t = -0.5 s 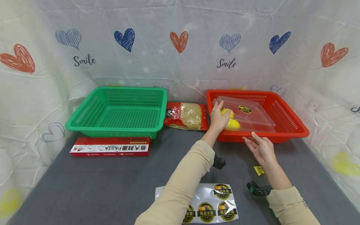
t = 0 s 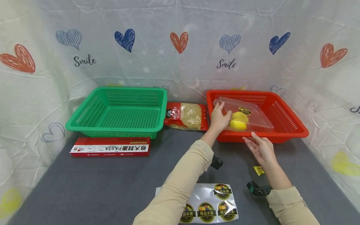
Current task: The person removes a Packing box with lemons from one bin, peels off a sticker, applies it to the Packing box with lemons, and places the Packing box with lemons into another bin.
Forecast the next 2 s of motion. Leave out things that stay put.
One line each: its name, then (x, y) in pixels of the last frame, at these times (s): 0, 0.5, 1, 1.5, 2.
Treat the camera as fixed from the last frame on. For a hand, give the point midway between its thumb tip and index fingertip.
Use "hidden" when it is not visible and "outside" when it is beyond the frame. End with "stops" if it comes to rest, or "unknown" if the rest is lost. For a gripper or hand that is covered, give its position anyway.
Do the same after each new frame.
left hand: (226, 106) (226, 109) (229, 117) (228, 122) (228, 125)

